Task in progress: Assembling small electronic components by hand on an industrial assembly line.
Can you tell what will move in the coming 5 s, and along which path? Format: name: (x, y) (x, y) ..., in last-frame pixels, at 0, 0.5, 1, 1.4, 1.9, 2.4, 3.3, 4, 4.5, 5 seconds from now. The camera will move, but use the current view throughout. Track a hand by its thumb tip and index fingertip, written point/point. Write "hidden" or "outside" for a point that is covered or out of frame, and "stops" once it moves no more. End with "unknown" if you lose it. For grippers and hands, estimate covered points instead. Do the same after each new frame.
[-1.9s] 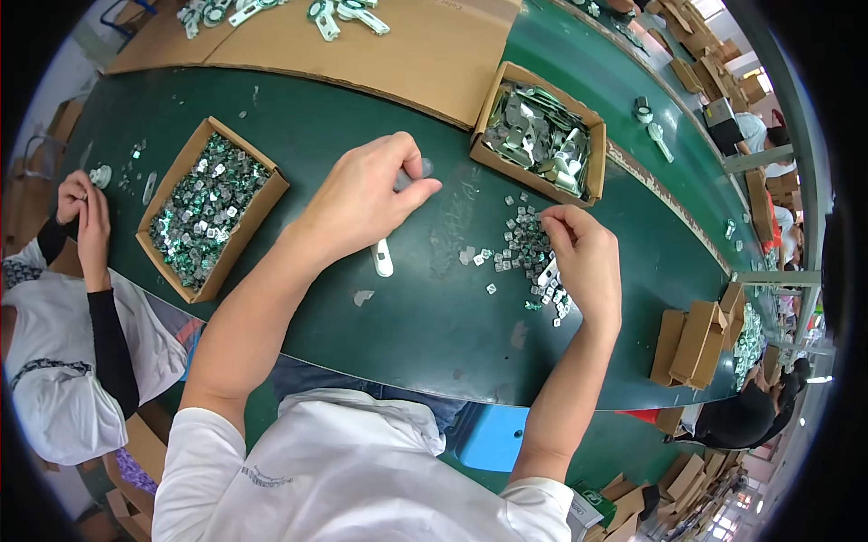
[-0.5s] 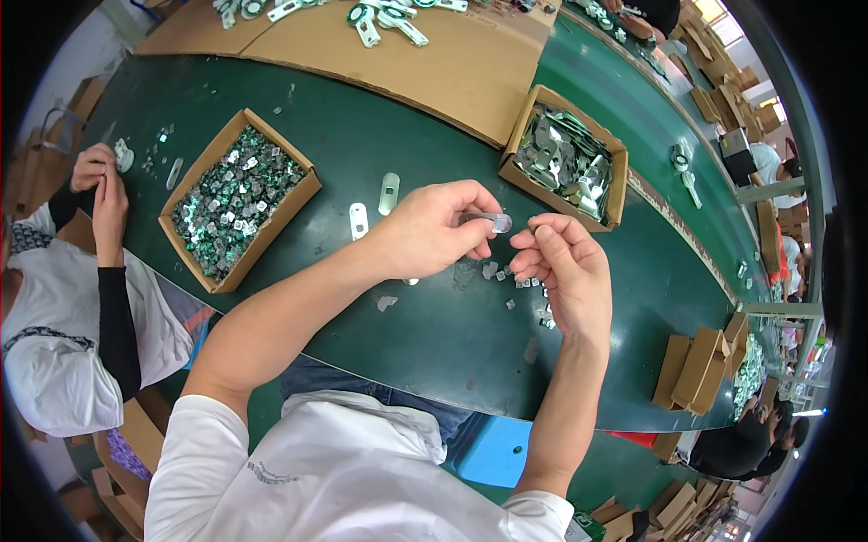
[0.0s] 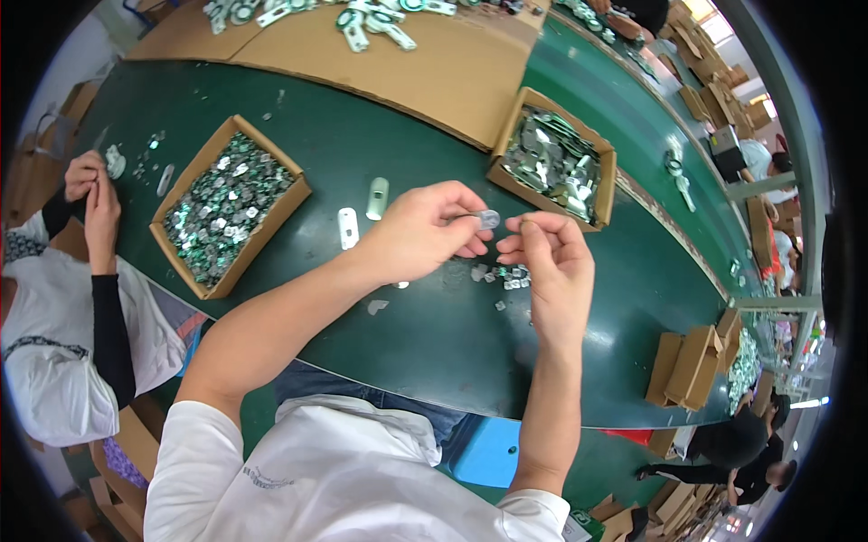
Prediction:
white and green mini fan body: hidden hidden hidden hidden hidden hidden hidden hidden (367, 21) (416, 51)
oblong metallic green cover plate: (477, 218) (476, 218) (480, 227) (492, 234) (492, 235) (480, 229) (472, 226) (464, 220) hidden hidden
tiny square button piece: (522, 222) (516, 226) (489, 232) hidden hidden hidden hidden hidden hidden hidden
left hand: (479, 221)/(485, 218) (478, 219)/(484, 217) (478, 227)/(490, 225) (483, 233)/(493, 236) (482, 240)/(494, 239) (471, 234)/(486, 230) (470, 229)/(476, 229) (465, 223)/(475, 222) (484, 245)/(494, 230) (486, 249)/(497, 238)
right hand: (527, 224)/(520, 217) (522, 228)/(514, 217) (502, 237)/(506, 223) (493, 241)/(506, 223) (495, 239)/(498, 224) (485, 234)/(489, 222) (481, 236)/(487, 224) (481, 231)/(485, 216) (425, 62)/(434, 59) (409, 35)/(413, 20)

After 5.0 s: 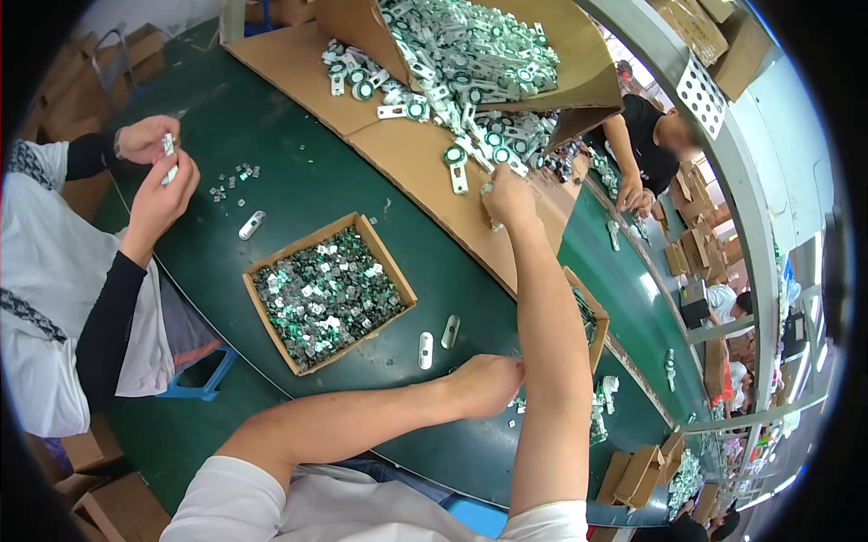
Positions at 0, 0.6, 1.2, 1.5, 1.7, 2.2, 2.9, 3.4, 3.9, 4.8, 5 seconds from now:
white and green mini fan body: (494, 203) (586, 359) (553, 356) (563, 366) (546, 366) (539, 369) (537, 367) (526, 359) (540, 350) (533, 368) (528, 370)
oblong metallic green cover plate: hidden (495, 354) (493, 349) (506, 360) (502, 364) (510, 370) (508, 369) hidden hidden hidden hidden
left hand: (513, 380)/(520, 372) (492, 355)/(499, 354) (500, 344)/(505, 343) (523, 337)/(520, 352) (522, 335)/(521, 360) (530, 344)/(527, 364) (524, 349)/(521, 363) (511, 340)/(510, 351) (503, 323)/(501, 329) (508, 342)/(506, 335) (509, 343)/(508, 328)
right hand: (489, 184)/(494, 169) (573, 351)/(591, 331) (562, 359)/(570, 341) (581, 367)/(583, 349) (566, 366)/(566, 347) (551, 369)/(554, 349) (548, 365)/(553, 346) (529, 354)/(537, 338) (538, 363)/(560, 335) (528, 370)/(531, 354) (524, 376)/(529, 351)

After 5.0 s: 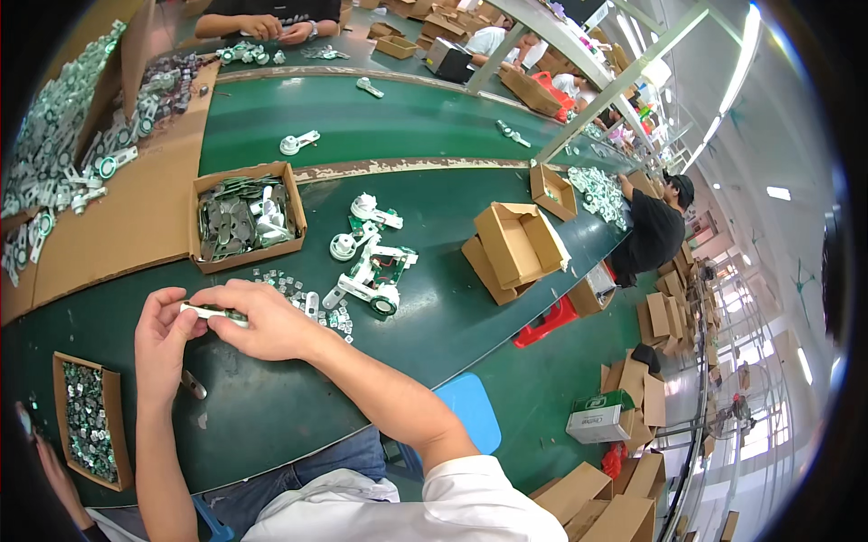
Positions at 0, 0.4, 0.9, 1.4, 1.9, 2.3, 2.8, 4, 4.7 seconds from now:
white and green mini fan body: (214, 314) (218, 320) (215, 320) (216, 308) (196, 310) (213, 310) (212, 310) (163, 337) (322, 178)
left hand: (189, 308)/(186, 294) (197, 315)/(192, 291) (198, 315)/(192, 294) (205, 317)/(205, 306) (211, 323)/(209, 311) (204, 322)/(206, 311) (200, 319)/(200, 310) (221, 324)/(207, 305) (205, 315)/(198, 295)
right hand: (218, 321)/(200, 298) (217, 332)/(192, 304) (216, 330)/(194, 307) (219, 318)/(218, 306) (226, 321)/(219, 310) (221, 318)/(218, 313) (217, 319)/(215, 310) (235, 302)/(220, 289) (327, 164)/(327, 168)

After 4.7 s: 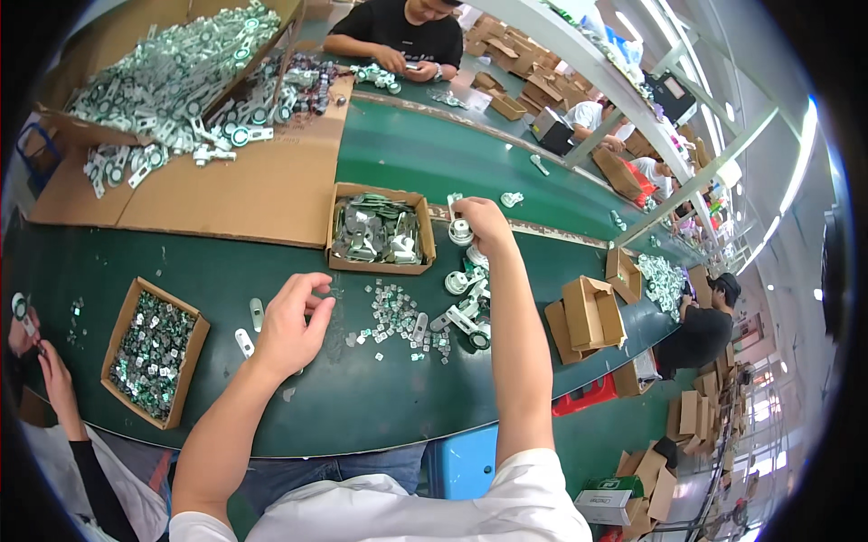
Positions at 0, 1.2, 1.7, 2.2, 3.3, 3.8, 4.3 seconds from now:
white and green mini fan body: (457, 220) (516, 170) stops
oblong metallic green cover plate: (256, 314) (256, 314) hidden hidden (313, 301) (326, 304) (328, 301)
tiny square button piece: hidden hidden hidden (367, 326) (347, 294) (338, 302) (338, 300)
left hand: (326, 302)/(324, 283) (322, 297)/(325, 286) (294, 290)/(291, 285) (261, 295)/(258, 293) (317, 306)/(314, 301) (325, 310)/(332, 303) (320, 304)/(332, 294)
right hand: (453, 206)/(452, 210) (508, 308)/(511, 307) (400, 332)/(402, 326) (378, 324)/(378, 320) (355, 300)/(355, 291) (347, 304)/(342, 295) (345, 303)/(343, 295)

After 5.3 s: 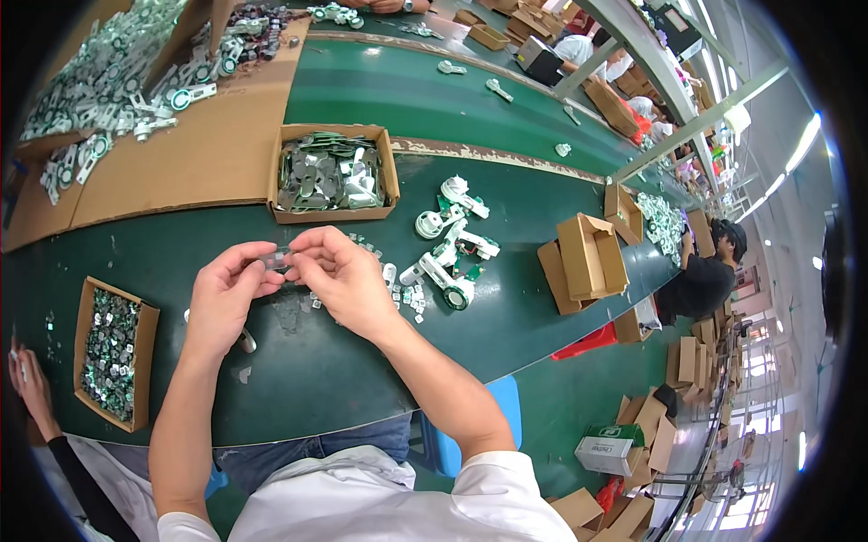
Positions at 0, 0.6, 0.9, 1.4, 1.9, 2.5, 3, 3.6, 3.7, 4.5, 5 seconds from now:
white and green mini fan body with wires: (448, 282) (448, 282) (448, 282) (448, 282) (448, 282) (448, 282) (448, 282) (463, 262) (456, 233) (326, 225) (370, 209)
oblong metallic green cover plate: (274, 262) (280, 253) (275, 250) (284, 253) (292, 265) (290, 275) (289, 284) (291, 268) (282, 265) (247, 250) (271, 244)
tiny square button piece: (289, 256) (295, 253) (301, 251) (312, 247) hidden hidden hidden hidden hidden hidden hidden
left hand: (259, 262)/(273, 248) (265, 258)/(274, 239) (269, 256)/(281, 236) (276, 259)/(289, 240) (289, 269)/(298, 257) (288, 288)/(300, 279) (286, 282)/(293, 279) (284, 268)/(295, 259) (279, 264)/(288, 256) (250, 244)/(255, 239) (268, 245)/(277, 235)

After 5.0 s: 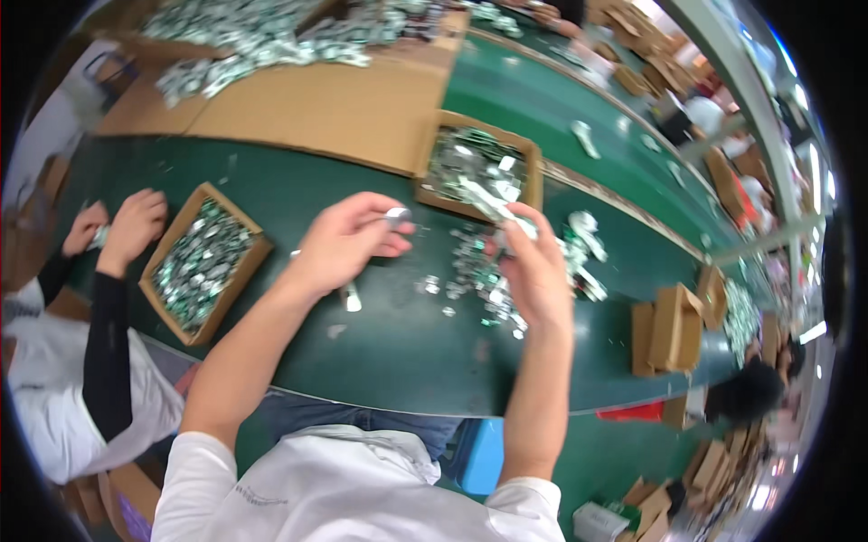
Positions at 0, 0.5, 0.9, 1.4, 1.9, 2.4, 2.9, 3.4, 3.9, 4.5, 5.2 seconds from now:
white and green mini fan body with wires: (499, 214) (455, 235) (444, 246) (424, 250) (419, 249) (410, 256) (406, 259) (406, 251) (423, 232) stops
oblong metallic green cover plate: (392, 217) (390, 229) (403, 239) (401, 256) hidden hidden hidden hidden hidden (409, 224) (414, 225)
left hand: (390, 218)/(400, 211) (388, 229)/(404, 220) (396, 232)/(416, 228) (401, 227)/(427, 244) (402, 234)/(421, 243) (399, 247)/(407, 258) (393, 246)/(397, 262) (392, 238)/(396, 255) (380, 221)/(386, 224) (398, 241)/(395, 197) (396, 239)/(393, 216)
right hand: (507, 218)/(506, 202) (492, 234)/(480, 204) (489, 224)/(471, 206) (470, 225)/(454, 211) (462, 228)/(452, 215) (442, 231)/(431, 227) (439, 233)/(417, 222) (442, 232)/(419, 214) (456, 235)/(443, 207) (449, 252)/(460, 198) (452, 250)/(462, 200)

